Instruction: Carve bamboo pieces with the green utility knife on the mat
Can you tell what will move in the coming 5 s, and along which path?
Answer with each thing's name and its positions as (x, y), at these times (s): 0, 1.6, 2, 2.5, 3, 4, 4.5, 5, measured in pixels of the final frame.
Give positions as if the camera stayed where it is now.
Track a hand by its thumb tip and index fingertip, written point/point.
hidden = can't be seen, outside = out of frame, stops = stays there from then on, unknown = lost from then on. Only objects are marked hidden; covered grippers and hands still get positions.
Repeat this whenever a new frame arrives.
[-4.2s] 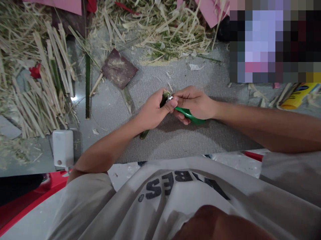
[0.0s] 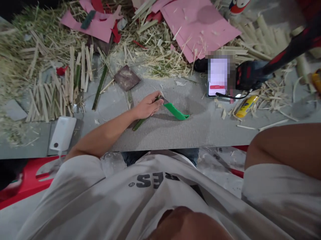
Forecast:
green utility knife: (174, 111) (171, 105) (172, 105) (179, 112) (179, 111) (178, 111) (173, 114) (178, 112)
left hand: (166, 99)/(159, 102) (162, 94)/(155, 98) (160, 102)/(154, 95) (162, 111)/(161, 102) (170, 106)/(163, 104) unknown

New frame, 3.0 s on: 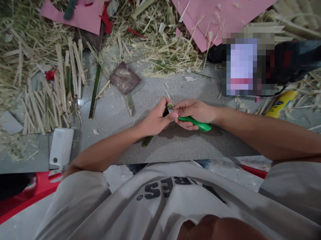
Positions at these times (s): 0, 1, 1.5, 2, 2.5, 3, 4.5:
green utility knife: (192, 121) (190, 120) (185, 124) (191, 121) (184, 123) (188, 122) (188, 121)
right hand: (171, 116)/(178, 121) (169, 114)/(179, 120) (167, 110)/(176, 119) (170, 114)/(178, 122) (168, 110)/(175, 120) (170, 113)/(177, 122) (168, 110)/(176, 120)

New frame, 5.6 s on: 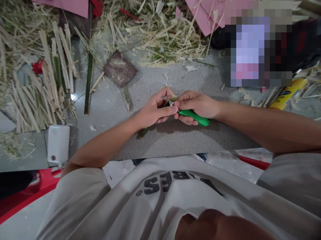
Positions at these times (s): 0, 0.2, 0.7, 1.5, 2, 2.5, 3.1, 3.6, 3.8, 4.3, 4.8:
green utility knife: (191, 114) (191, 115) (187, 116) (189, 117) (189, 117) (190, 117) (186, 115) (188, 107) (187, 107) (189, 108) (190, 107)
left hand: (181, 108)/(167, 103) (182, 115)/(166, 104) (180, 113)/(165, 104) (182, 117)/(165, 105) (181, 116)/(166, 106) (185, 114)/(166, 107) (181, 110)/(167, 105) (185, 109)/(168, 104) (183, 108)/(169, 103) (179, 104)/(169, 103) (178, 103)/(168, 102)
right hand: (172, 105)/(177, 117) (171, 105)/(177, 117) (170, 102)/(179, 114) (169, 106)/(178, 117) (169, 106)/(177, 117) (168, 107)/(179, 117) (168, 103)/(179, 114) (167, 101)/(181, 104) (168, 100)/(179, 105) (173, 96)/(178, 101) (172, 99)/(180, 101)

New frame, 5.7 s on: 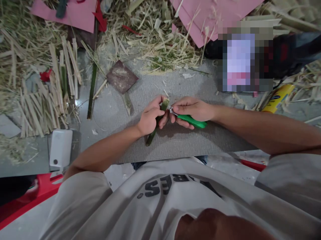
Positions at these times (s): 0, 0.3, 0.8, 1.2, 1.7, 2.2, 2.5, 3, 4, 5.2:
green utility knife: (188, 119) (188, 120) (187, 121) (184, 121) (185, 119) (185, 119) (187, 121) (187, 121) (186, 119) (182, 120)
left hand: (167, 112)/(166, 108) (173, 120)/(168, 111) (179, 119)/(166, 113) (179, 115)/(166, 113) (179, 115)/(167, 114) (179, 116)/(167, 114) (183, 118)/(165, 113) (183, 120)/(165, 113) (178, 114)/(166, 113) (178, 111)/(166, 113)
right hand: (171, 110)/(174, 123) (170, 111)/(174, 124) (168, 112)/(176, 121) (166, 112)/(177, 119) (170, 109)/(176, 119) (169, 109)/(176, 120) (167, 113)/(176, 122) (168, 113)/(177, 122) (167, 110)/(176, 119) (167, 106)/(176, 117)

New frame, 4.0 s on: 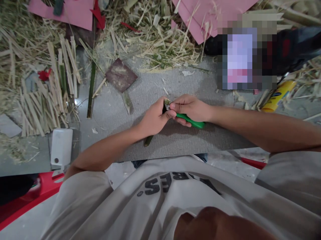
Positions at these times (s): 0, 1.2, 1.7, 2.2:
right hand: (166, 108)/(175, 117) (166, 104)/(175, 115) (168, 108)/(176, 117) (169, 102)/(177, 113)

